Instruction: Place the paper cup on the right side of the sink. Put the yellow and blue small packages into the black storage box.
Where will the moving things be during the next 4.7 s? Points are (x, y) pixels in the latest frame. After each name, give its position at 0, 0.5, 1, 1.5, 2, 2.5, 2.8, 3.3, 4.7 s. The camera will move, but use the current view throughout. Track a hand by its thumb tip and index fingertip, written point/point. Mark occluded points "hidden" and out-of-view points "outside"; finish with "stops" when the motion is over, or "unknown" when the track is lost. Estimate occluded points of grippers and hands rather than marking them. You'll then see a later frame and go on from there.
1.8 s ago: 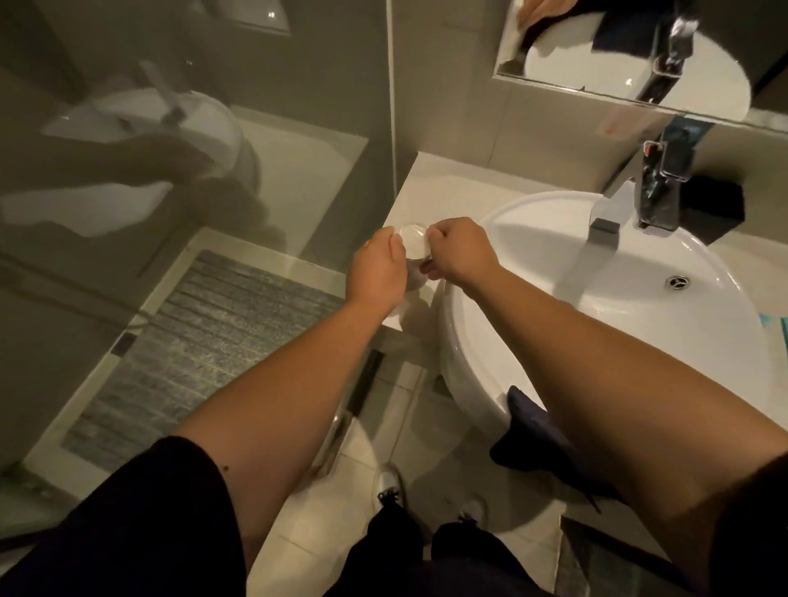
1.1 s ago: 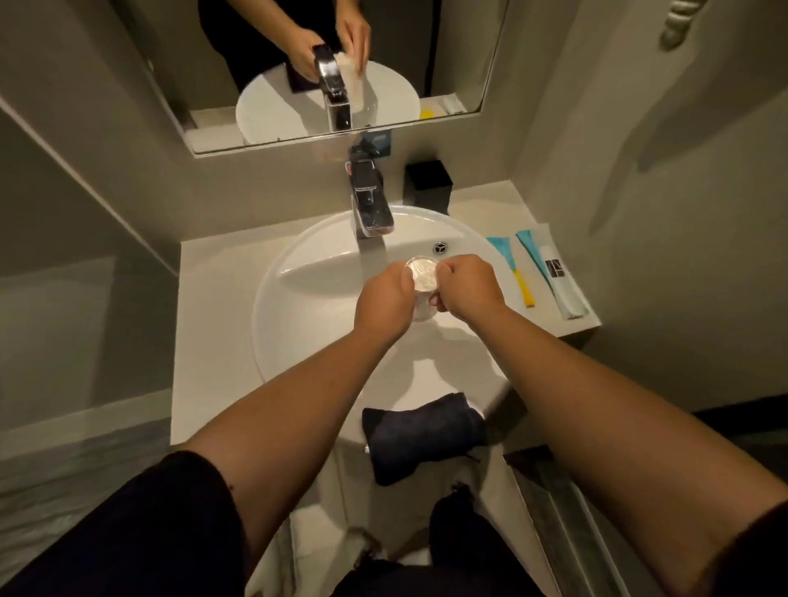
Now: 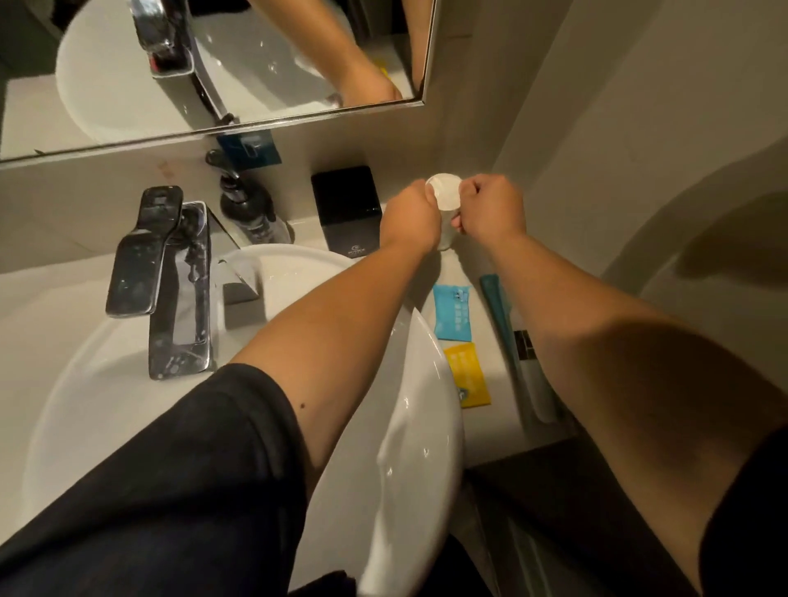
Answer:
small yellow packet: (465, 374) (465, 374) (465, 374) (472, 365) (449, 293) (396, 277) (392, 255) (344, 182) (330, 202)
small blue packet: (452, 311) (452, 311) (452, 311) (469, 305) (430, 264) (412, 237) (381, 201) (335, 148) (323, 188)
left hand: (424, 182)/(426, 198) (427, 173)/(421, 193) (452, 287)/(438, 280) (464, 292)/(451, 285) (410, 274)/(439, 284) (377, 250)/(378, 253) (375, 227)/(373, 236) (316, 152)/(323, 158) (312, 204)/(299, 195)
right hand: (473, 187)/(453, 206) (470, 176)/(457, 191) (466, 353)/(482, 351) (477, 365)/(481, 364) (459, 292)/(457, 259) (410, 263)/(406, 244) (403, 216)/(399, 194) (351, 151)/(349, 153) (387, 174)/(386, 175)

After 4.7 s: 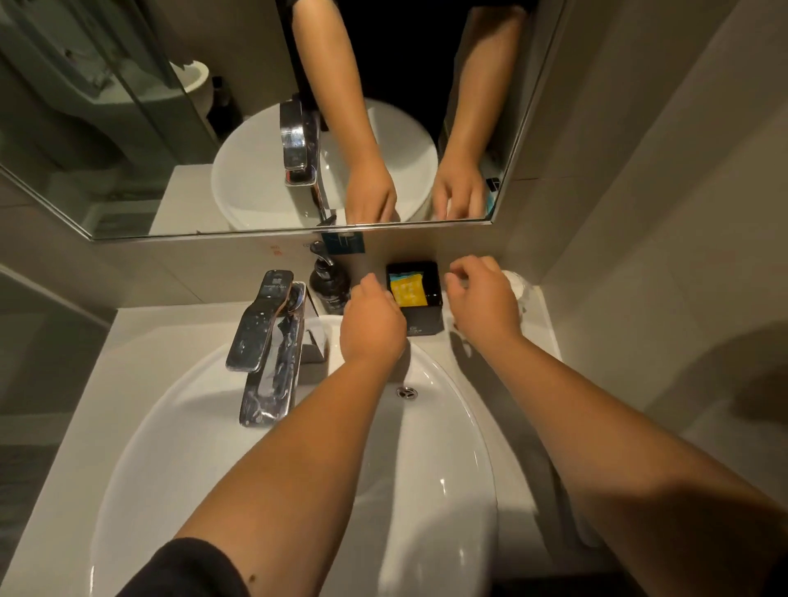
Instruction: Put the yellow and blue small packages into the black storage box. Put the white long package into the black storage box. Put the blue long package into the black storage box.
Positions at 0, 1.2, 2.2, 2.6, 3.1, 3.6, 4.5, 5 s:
long white package: hidden (566, 452) (421, 240) (412, 276) stops
long blue package: (555, 436) (555, 436) (555, 436) (555, 436) (555, 436) (558, 414) (478, 236) (411, 256)
left hand: (385, 290)/(374, 280) (402, 361)/(381, 319) (407, 257)/(409, 257) (398, 289)/(402, 297) (394, 295)/(386, 292) (402, 357)/(380, 317) (404, 264)/(403, 251) (395, 278)/(403, 287)
right hand: (452, 274)/(451, 274) (565, 487)/(587, 466) (423, 262)/(423, 276) (418, 289)/(424, 305) (438, 282)/(445, 264) (561, 446)/(569, 431) (478, 242)/(477, 265) (417, 270)/(413, 266)

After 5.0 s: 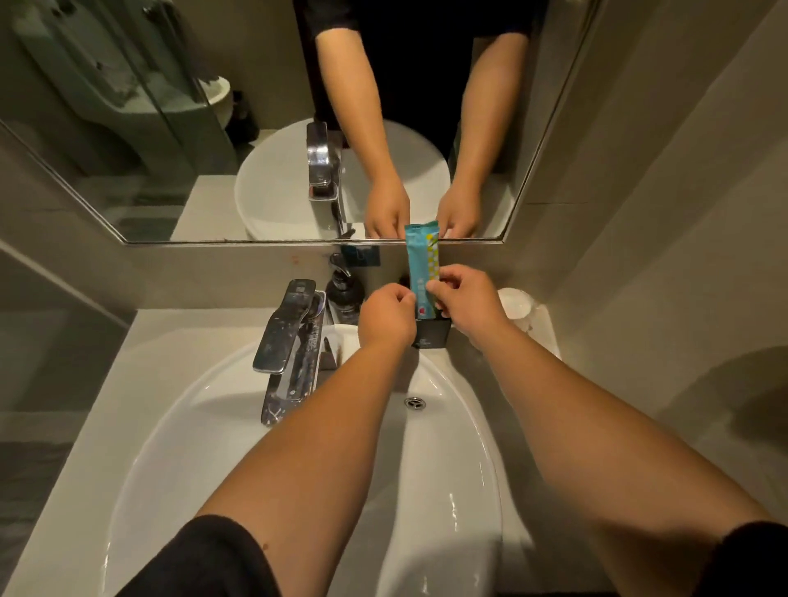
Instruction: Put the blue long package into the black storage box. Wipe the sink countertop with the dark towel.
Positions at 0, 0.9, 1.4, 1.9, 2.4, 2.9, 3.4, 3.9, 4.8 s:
dark towel: outside outside outside outside outside outside (54, 367) (197, 319) (156, 504)
left hand: (408, 291)/(415, 299) (418, 422)/(400, 379) outside/(256, 556) outside outside outside outside (150, 351)/(166, 324) (81, 590)/(101, 551)
right hand: (429, 284)/(425, 280) (434, 400)/(442, 353) outside/(345, 536) outside outside outside (216, 410)/(231, 389) (256, 411)/(255, 364) (252, 419)/(251, 365)

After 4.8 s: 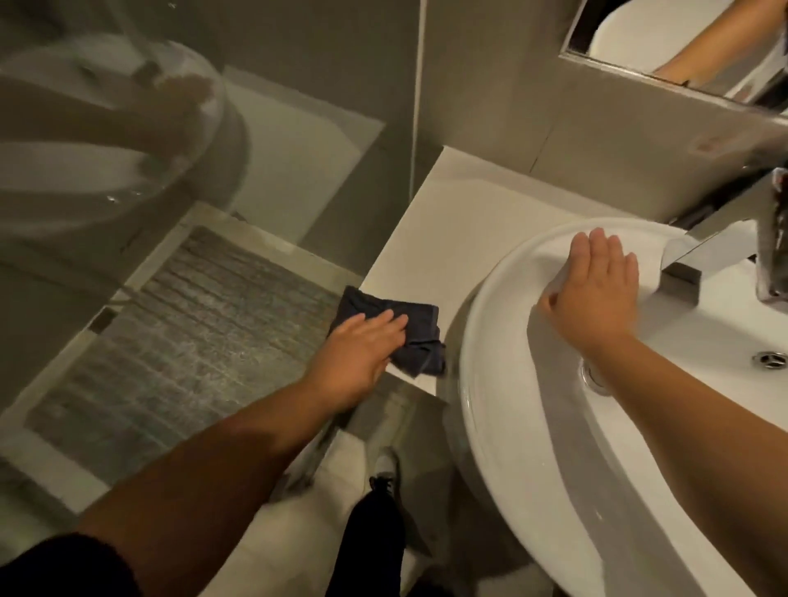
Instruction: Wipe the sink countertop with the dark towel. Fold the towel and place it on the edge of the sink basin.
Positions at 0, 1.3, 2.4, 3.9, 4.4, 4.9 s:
dark towel: (396, 329) (521, 225) (487, 438) (703, 549) outside outside
left hand: (382, 363)/(400, 341) (507, 222)/(535, 211) (514, 564)/(545, 537) outside outside outside
right hand: (559, 293)/(586, 239) (560, 291)/(586, 241) (619, 518)/(563, 547) outside outside outside

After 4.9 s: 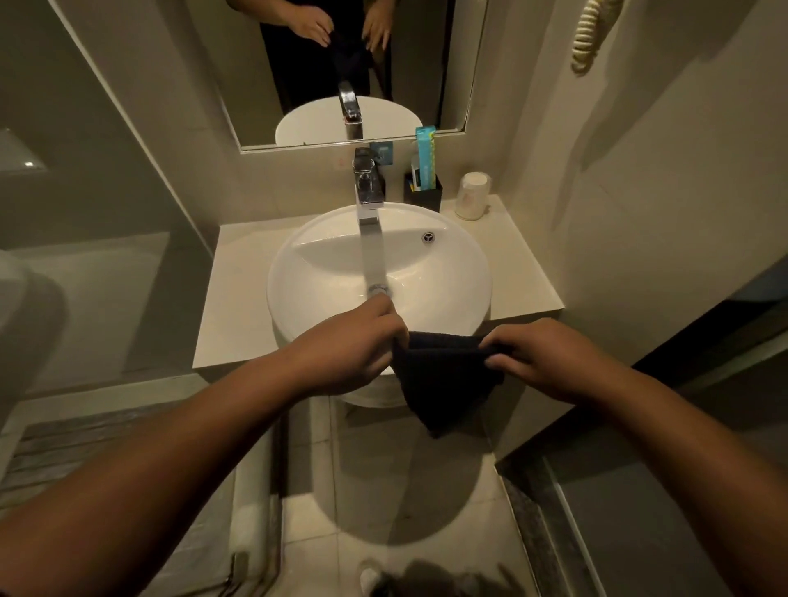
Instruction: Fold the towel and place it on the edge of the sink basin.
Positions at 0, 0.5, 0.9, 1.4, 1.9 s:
dark towel: (446, 375) (475, 358) (442, 362) (401, 365) (406, 368)
left hand: (395, 348)/(404, 346) (420, 344)/(409, 345) (397, 351)/(394, 330) (362, 347)/(358, 332) (399, 369)/(385, 336)
right hand: (484, 357)/(473, 346) (513, 340)/(517, 344) (491, 351)/(480, 333) (431, 338)/(427, 335) (412, 364)/(407, 332)

